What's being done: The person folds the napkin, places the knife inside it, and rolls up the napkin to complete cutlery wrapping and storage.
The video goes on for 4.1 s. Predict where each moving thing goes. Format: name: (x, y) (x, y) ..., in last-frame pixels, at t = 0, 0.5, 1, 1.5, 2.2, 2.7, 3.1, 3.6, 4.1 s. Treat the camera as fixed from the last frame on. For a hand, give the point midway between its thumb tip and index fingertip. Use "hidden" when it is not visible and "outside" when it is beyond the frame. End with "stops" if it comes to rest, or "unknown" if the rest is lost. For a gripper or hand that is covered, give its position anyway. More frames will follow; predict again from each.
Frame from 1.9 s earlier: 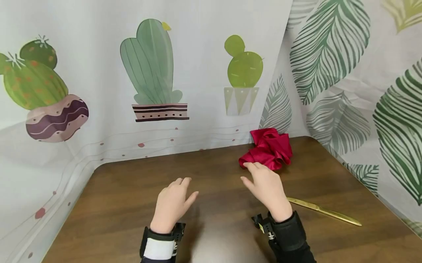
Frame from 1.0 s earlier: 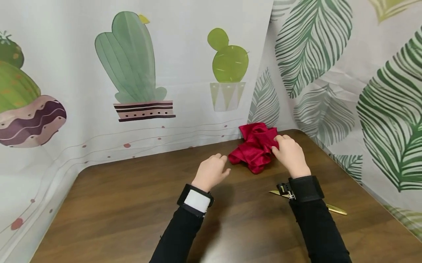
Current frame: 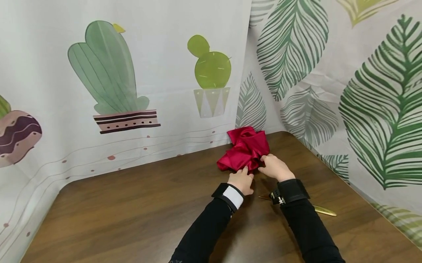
red satin napkin: (246, 149) (244, 150) (241, 159) (230, 174) (225, 188) (221, 192) (214, 198) (195, 216) (178, 237)
left hand: (250, 183) (243, 180) (235, 161) (226, 169) (202, 178) (165, 188) (137, 191) (95, 212) (56, 251)
right hand: (257, 164) (255, 160) (242, 155) (226, 166) (227, 158) (236, 161) (241, 164) (241, 181) (260, 193)

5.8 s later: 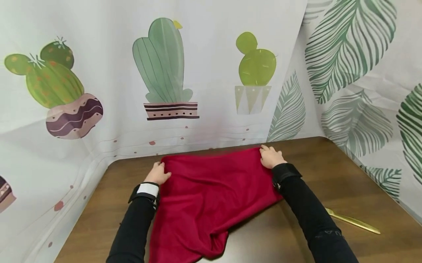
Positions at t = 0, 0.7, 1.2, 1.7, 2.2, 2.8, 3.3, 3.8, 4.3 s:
left hand: (164, 168) (176, 207) (180, 239) (180, 221) (183, 218) stops
right hand: (257, 154) (263, 185) (264, 207) (261, 191) (263, 178) (272, 174) (274, 184) (259, 173) (264, 184)

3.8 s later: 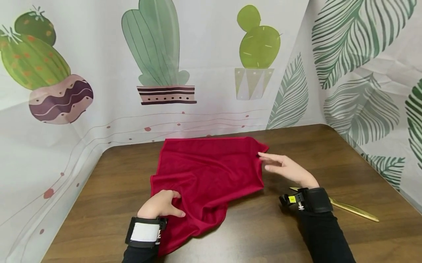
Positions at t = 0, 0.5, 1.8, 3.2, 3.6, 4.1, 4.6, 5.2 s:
red satin napkin: (207, 183) (207, 182) (206, 182) (207, 181) (212, 180) (217, 184) (220, 188) (218, 190)
right hand: (259, 162) (263, 173) (258, 160) (266, 181) (271, 163) (273, 168) (283, 185) (264, 165)

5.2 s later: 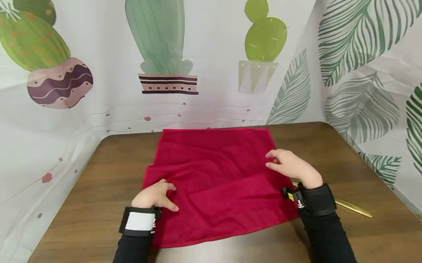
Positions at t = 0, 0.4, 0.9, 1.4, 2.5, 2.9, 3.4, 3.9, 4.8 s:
red satin napkin: (218, 183) (218, 182) (219, 183) (219, 183) (218, 188) (218, 190) (219, 191) (221, 190) (238, 188)
left hand: (173, 200) (173, 202) (172, 201) (172, 201) (156, 235) (148, 240) (144, 241) (154, 225) (194, 194)
right hand: (264, 160) (260, 168) (262, 164) unknown

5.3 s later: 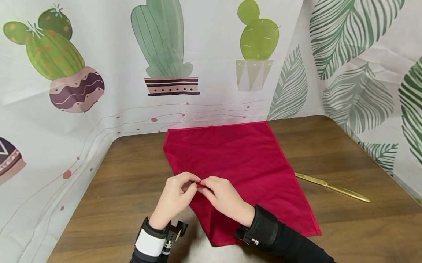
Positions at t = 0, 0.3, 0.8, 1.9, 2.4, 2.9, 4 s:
red satin napkin: (236, 175) (238, 174) (241, 172) (244, 187) (259, 192) (237, 190) (230, 191)
left hand: (195, 183) (189, 187) (172, 185) (146, 191) (135, 202) (129, 206) (126, 208)
right hand: (197, 188) (198, 190) (213, 208) (282, 230) (271, 140) (240, 131) (236, 143)

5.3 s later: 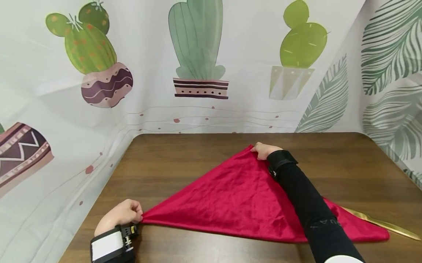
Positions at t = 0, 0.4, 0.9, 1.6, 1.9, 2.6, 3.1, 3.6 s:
red satin napkin: (245, 202) (235, 199) (235, 198) (250, 200) (250, 200) (256, 204) (258, 204) hidden
left hand: (137, 218) (129, 225) (145, 201) (224, 173) (237, 161) (243, 151) (241, 150) unknown
right hand: (249, 154) (243, 153) (243, 150) (322, 196) (350, 213) (374, 230) (383, 232) unknown

